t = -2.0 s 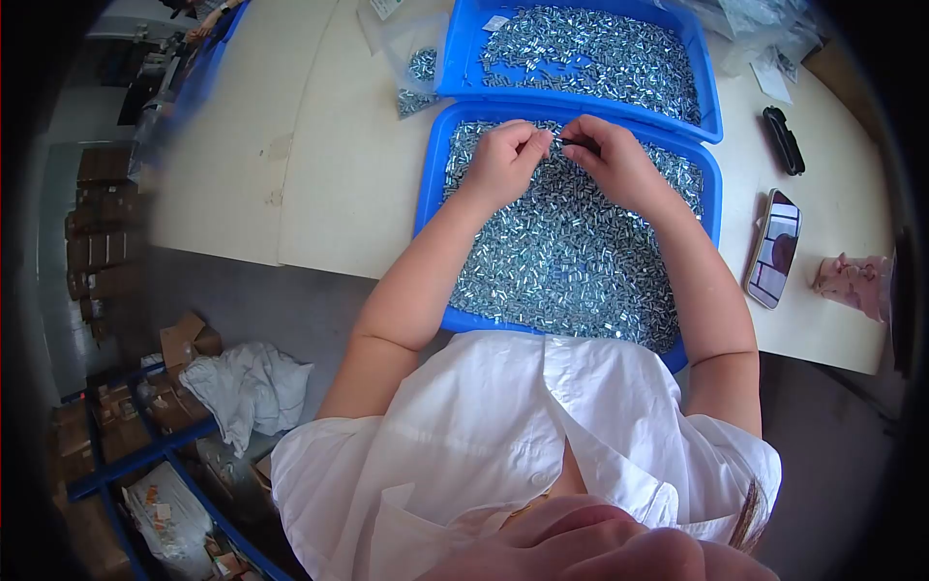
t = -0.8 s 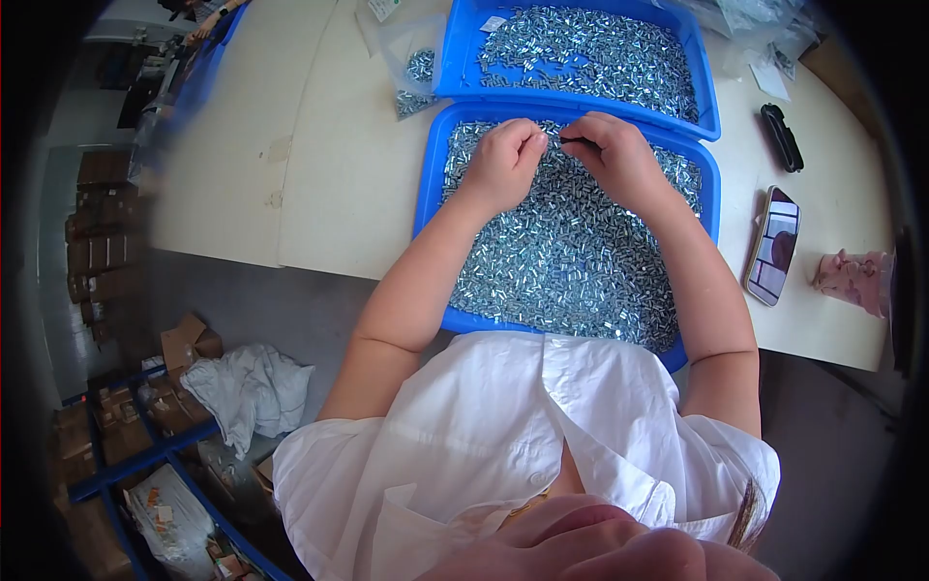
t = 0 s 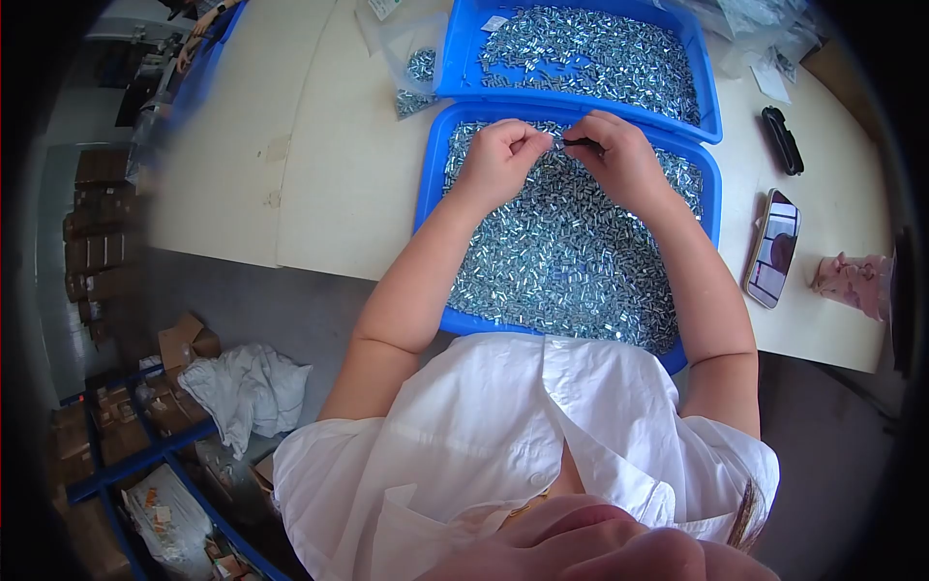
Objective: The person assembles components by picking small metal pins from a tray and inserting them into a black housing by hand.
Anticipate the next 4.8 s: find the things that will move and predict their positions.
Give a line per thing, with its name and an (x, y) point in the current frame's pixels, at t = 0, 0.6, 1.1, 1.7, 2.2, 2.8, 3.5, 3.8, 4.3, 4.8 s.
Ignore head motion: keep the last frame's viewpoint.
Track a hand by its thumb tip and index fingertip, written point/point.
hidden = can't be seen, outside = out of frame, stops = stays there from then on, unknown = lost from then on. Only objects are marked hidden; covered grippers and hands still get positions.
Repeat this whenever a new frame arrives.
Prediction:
thin black rod-shaped housing: hidden hidden (583, 139) (578, 127) (568, 119) (562, 123) (576, 108) (583, 110) (563, 126) (567, 125)
left hand: (551, 145)/(544, 142) (549, 145)/(544, 146) (541, 174)/(539, 163) (524, 117)/(526, 137) (531, 119)/(536, 130) (532, 126)/(529, 125) (434, 50)/(421, 34) (528, 119)/(532, 109) (512, 115)/(527, 118) (530, 129)/(533, 125)

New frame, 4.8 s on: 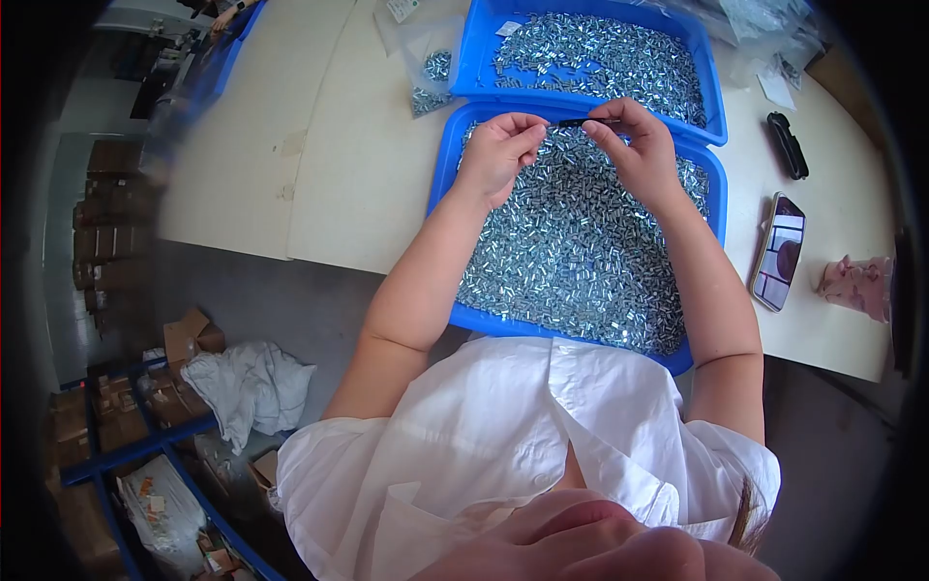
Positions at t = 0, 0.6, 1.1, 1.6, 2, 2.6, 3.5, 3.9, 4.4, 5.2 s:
thin black rod-shaped housing: (576, 122) (577, 124) (574, 125) (572, 131) (571, 127) (567, 130) (576, 139) (576, 142) stops
left hand: (541, 126)/(544, 123) (531, 121)/(540, 115) (531, 121)/(536, 115) (539, 127)/(539, 117) (540, 125)/(541, 117) (545, 130)/(549, 133) (554, 127)/(543, 145) (547, 131)/(550, 136) stops
right hand: (587, 127)/(593, 118) (582, 133)/(589, 123) (581, 136)/(590, 128) (579, 134)/(597, 142) (580, 124)/(591, 142) (578, 133)/(592, 134) (813, 264)/(710, 464) (821, 277)/(692, 467) (743, 179)/(693, 423) (737, 204)/(702, 428)

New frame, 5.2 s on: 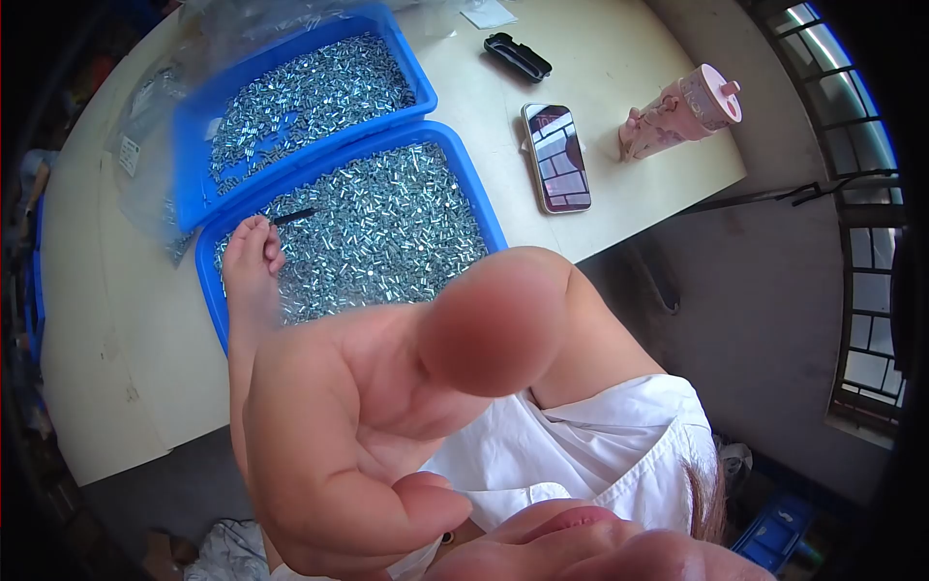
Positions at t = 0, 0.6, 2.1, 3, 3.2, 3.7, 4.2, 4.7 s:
right hand: (292, 256)/(414, 497) (342, 247)/(431, 500) (448, 262)/(442, 523) (362, 271)/(415, 546) (380, 257)/(420, 546) (317, 188)/(415, 504) (317, 164)/(426, 498) (315, 571)/(320, 534)

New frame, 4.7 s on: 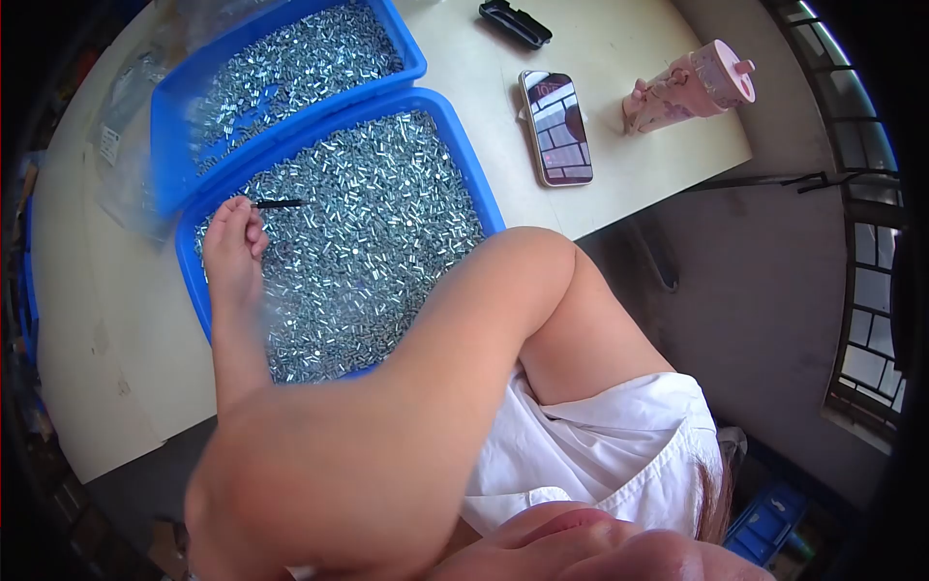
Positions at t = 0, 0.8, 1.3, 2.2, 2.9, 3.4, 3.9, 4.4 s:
thin black rod-shaped housing: (279, 203) (240, 191) (249, 178) (254, 184) (252, 185) (266, 175) (260, 176) (241, 177)
left hand: (243, 202)/(249, 201) (209, 206)/(216, 203) (231, 208)/(225, 203) (239, 207)/(231, 204) (225, 203)/(237, 207) (241, 208)/(235, 210) (249, 205)/(248, 207) (226, 204)/(230, 200)
right hand: outside/(298, 559) (259, 200)/(253, 168) (260, 176)/(249, 166) (254, 173)/(274, 185) (252, 173)/(270, 183) (266, 186)/(262, 176) (257, 183)/(254, 170) (252, 158)/(252, 151)

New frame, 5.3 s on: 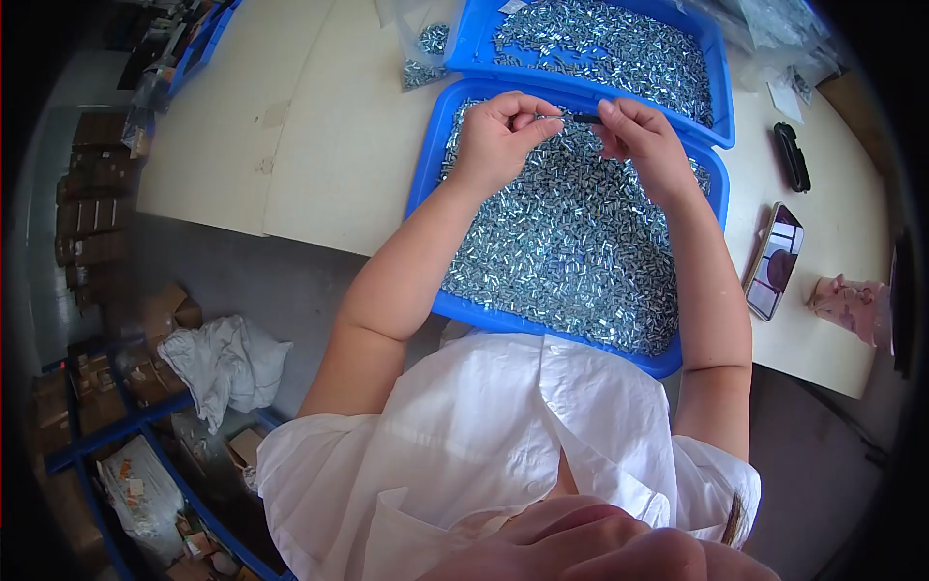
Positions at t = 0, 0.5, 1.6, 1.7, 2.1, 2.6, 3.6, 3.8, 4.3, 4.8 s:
left hand: (560, 128)/(555, 117) (555, 122)/(551, 113) (561, 130)/(556, 122) (561, 130)/(556, 122) (562, 133)/(557, 123) (564, 128)/(554, 131) (561, 125)/(552, 129) (560, 122)/(550, 133) (525, 100)/(541, 96) (541, 110)/(554, 112)
right hand: (603, 100)/(599, 128) (593, 108)/(587, 125) (591, 118)/(593, 135) (580, 138)/(584, 146) (578, 140)/(579, 144) (582, 140)/(584, 125) (584, 139)/(586, 126) unknown

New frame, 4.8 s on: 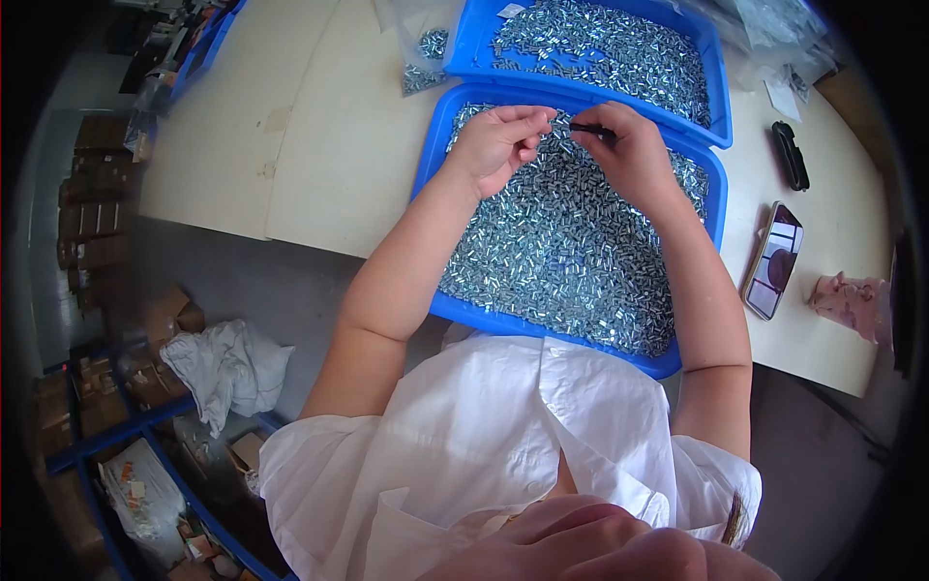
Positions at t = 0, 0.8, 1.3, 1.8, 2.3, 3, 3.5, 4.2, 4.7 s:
thin black rod-shaped housing: (592, 129) (591, 134) (586, 130) (583, 138) (577, 129) (576, 130) (578, 132) (572, 131) (581, 129)
left hand: (539, 113)/(552, 115) (555, 136)/(553, 126) (562, 132)/(555, 118) (554, 135)/(549, 118) (555, 126)/(548, 138) (557, 123)/(551, 133) (554, 139)/(548, 132) (546, 130)/(540, 129) (550, 130)/(541, 134)

